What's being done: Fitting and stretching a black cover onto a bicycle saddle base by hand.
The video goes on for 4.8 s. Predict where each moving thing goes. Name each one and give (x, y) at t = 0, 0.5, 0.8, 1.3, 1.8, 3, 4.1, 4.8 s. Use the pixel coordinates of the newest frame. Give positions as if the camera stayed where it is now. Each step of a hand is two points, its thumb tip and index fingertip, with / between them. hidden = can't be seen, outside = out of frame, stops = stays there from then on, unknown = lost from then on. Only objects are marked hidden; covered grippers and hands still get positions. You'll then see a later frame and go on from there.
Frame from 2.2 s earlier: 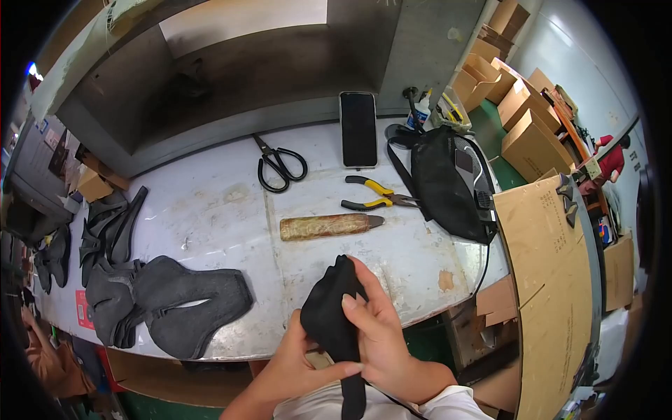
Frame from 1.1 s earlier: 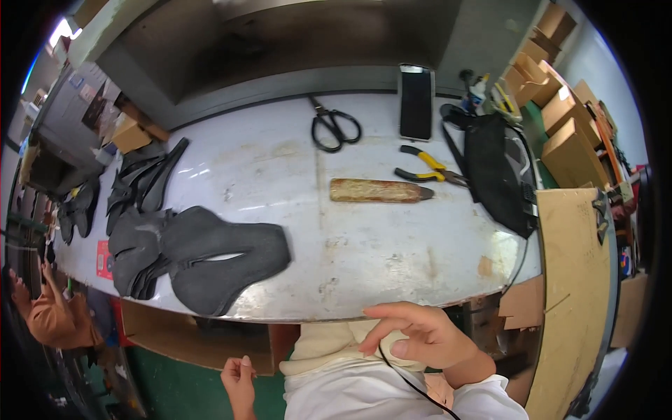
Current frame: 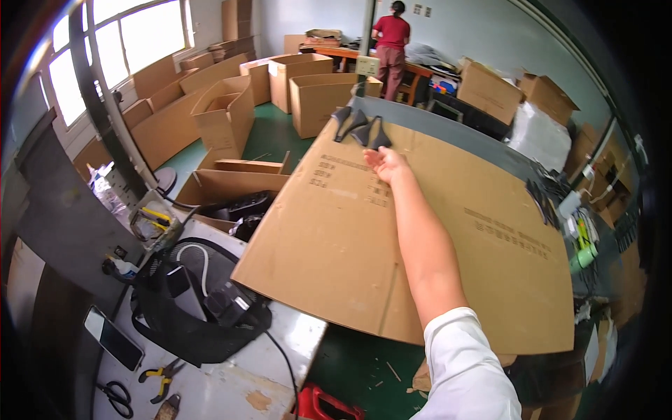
black forked saddle base: (371, 133) (343, 108) (156, 370) outside outside outside outside outside
right hand: (382, 142)/(375, 148) (361, 82)/(364, 97) (203, 389)/(212, 386) outside outside outside outside outside

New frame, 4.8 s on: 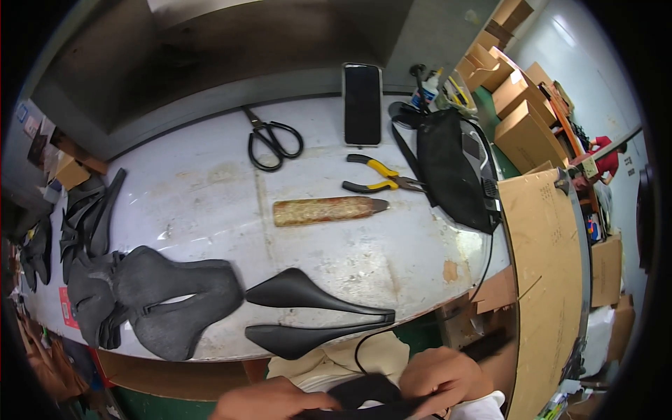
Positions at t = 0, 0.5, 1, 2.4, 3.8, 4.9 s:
black forked saddle base: (310, 313) (310, 313) hidden hidden (375, 328) (434, 371)
black slotted saddle cover: (368, 397) (315, 365) (307, 324) (299, 324) (306, 322) (429, 249)
left hand: outside/(334, 398) (287, 383)/(287, 368) (278, 352)/(253, 295) (276, 358)/(246, 301) (356, 412)/(351, 393) (325, 363)/(334, 355)
right hand: (415, 415)/(421, 400) (420, 368)/(439, 359) (395, 323)/(406, 327) (388, 318)/(399, 320) (388, 361)/(406, 324) (405, 346)/(405, 340)

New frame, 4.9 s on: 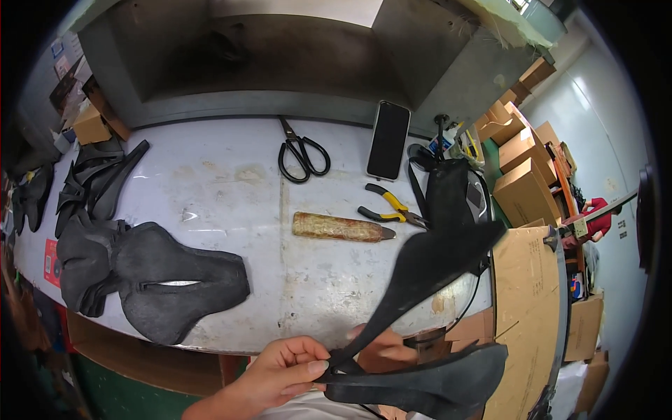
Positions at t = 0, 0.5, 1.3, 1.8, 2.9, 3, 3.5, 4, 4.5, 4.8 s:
black forked saddle base: (415, 383) (418, 379) (424, 351) (404, 335) (379, 338) (366, 341) (363, 339) (346, 364) (351, 375) (336, 376)
black slotted saddle cover: (425, 273) (433, 283) (429, 348) (414, 326) (384, 338) (365, 346) (369, 336) (360, 377) (366, 382) (340, 386)
left hand: (318, 365)/(327, 358) (320, 370)/(323, 362) (329, 382)/(333, 377) (319, 378)/(333, 356) (315, 356)/(304, 301) (329, 337)/(303, 285) (333, 339)/(307, 297) (317, 369)/(317, 322) (322, 376)/(319, 325) (322, 376)/(330, 314)
right hand: (394, 356)/(394, 351) (355, 377)/(348, 357) (356, 386)/(353, 375) (341, 373)/(350, 356) (394, 399)/(390, 382) (383, 402)/(379, 386) (339, 386)/(336, 370) (354, 365)/(358, 355) (355, 369)/(362, 362) (349, 379)/(357, 360)

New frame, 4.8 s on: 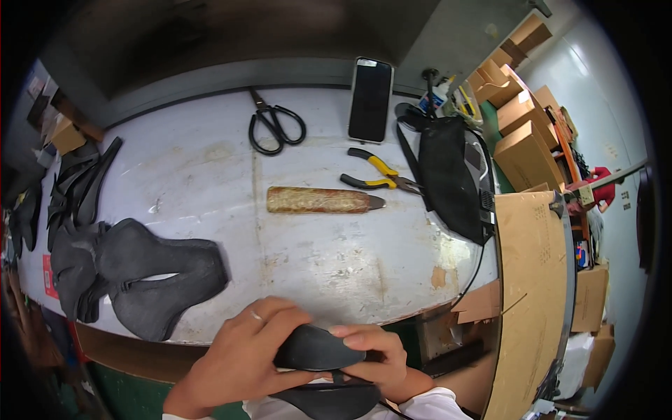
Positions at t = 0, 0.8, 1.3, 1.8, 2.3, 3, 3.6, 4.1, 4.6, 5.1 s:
black forked saddle base: (323, 370) (322, 384) (341, 358) (323, 334) (310, 358) (341, 368) (344, 383) (342, 386) (346, 385) (340, 378)
black slotted saddle cover: (328, 380) (322, 395) (343, 365) (329, 338) (314, 352) (346, 370) (350, 386) (345, 388) (346, 392) (332, 394)
left hand: (310, 368)/(311, 301) (328, 385)/(329, 355) (323, 371)/(305, 302) (342, 387)/(294, 338) (213, 403)/(234, 370) (313, 380)/(310, 311) (316, 397)/(338, 360) (324, 393)/(343, 362) (315, 392)/(331, 360) (304, 383)/(317, 349)
right hand: (339, 371)/(345, 352) (339, 383)/(351, 367) (329, 362)/(363, 288) (338, 363)/(336, 354) (379, 307)/(358, 310) (360, 349)/(348, 351) (366, 366)/(344, 372) (340, 369)/(343, 362) (343, 366)/(350, 353) (320, 386)/(315, 366)

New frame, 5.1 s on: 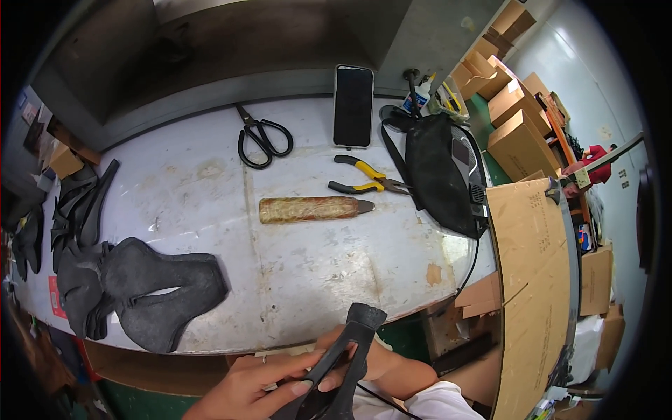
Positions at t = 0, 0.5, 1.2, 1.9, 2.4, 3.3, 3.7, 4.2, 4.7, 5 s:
black forked saddle base: (338, 378) (343, 380) (346, 365) (345, 366) (333, 344) (338, 342) (289, 294) (265, 288) (265, 284) (265, 283)
black slotted saddle cover: (331, 394) (339, 389) (342, 375) (343, 371) (329, 342) (339, 321) (289, 287) (263, 284) stops
left hand: (304, 385)/(313, 351) (314, 389)/(328, 364) (309, 384)/(307, 344) (316, 388)/(321, 354) (299, 368)/(280, 320) (312, 376)/(296, 326) (270, 335)/(231, 288) (270, 349)/(206, 304) (263, 327)/(222, 281) (268, 325)/(224, 281)
right hand: (319, 387)/(314, 368) (332, 365)/(325, 362) (325, 390)/(300, 368) (325, 389)/(313, 371) (314, 394)/(291, 341) (326, 336)/(325, 291) (317, 359)/(333, 388) (315, 366)/(321, 395) (333, 412)/(308, 348) (336, 385)/(334, 322)

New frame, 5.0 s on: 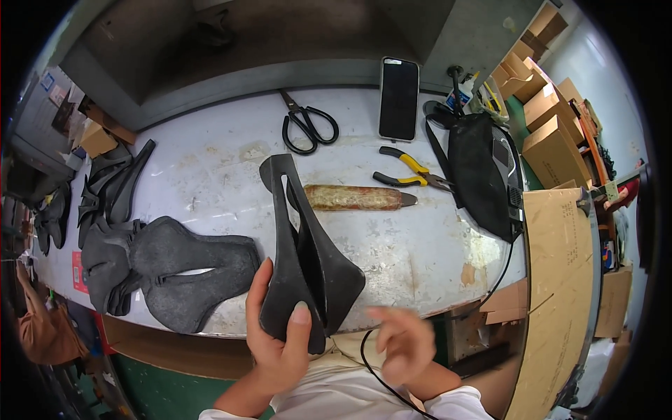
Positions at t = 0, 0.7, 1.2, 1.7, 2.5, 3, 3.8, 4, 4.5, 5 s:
black forked saddle base: (308, 268) (337, 280) (278, 316) (279, 331) (327, 341) (335, 356) (275, 354) (272, 349) (300, 370) (327, 370)
black slotted saddle cover: (309, 266) (358, 282) (289, 317) (279, 331) (327, 341) (335, 356) (275, 354) (272, 349) (300, 370) (327, 370)
left hand: (307, 310)/(265, 263) (309, 318)/(287, 286) (324, 343)/(316, 300) (334, 356)/(324, 301) (343, 370)/(317, 302) (343, 384)/(353, 334) (253, 299)/(318, 315) (244, 300)/(313, 307) (291, 327)/(334, 296) (332, 331)/(341, 314)
right hand: (367, 377)/(373, 313) (351, 371)/(371, 370) (333, 323)/(342, 320) (345, 324)/(343, 333) (348, 322)/(360, 325) (363, 362)/(348, 363) (330, 336)/(351, 338) (329, 338)/(345, 346) (338, 314)/(345, 314) (358, 309)/(359, 310)

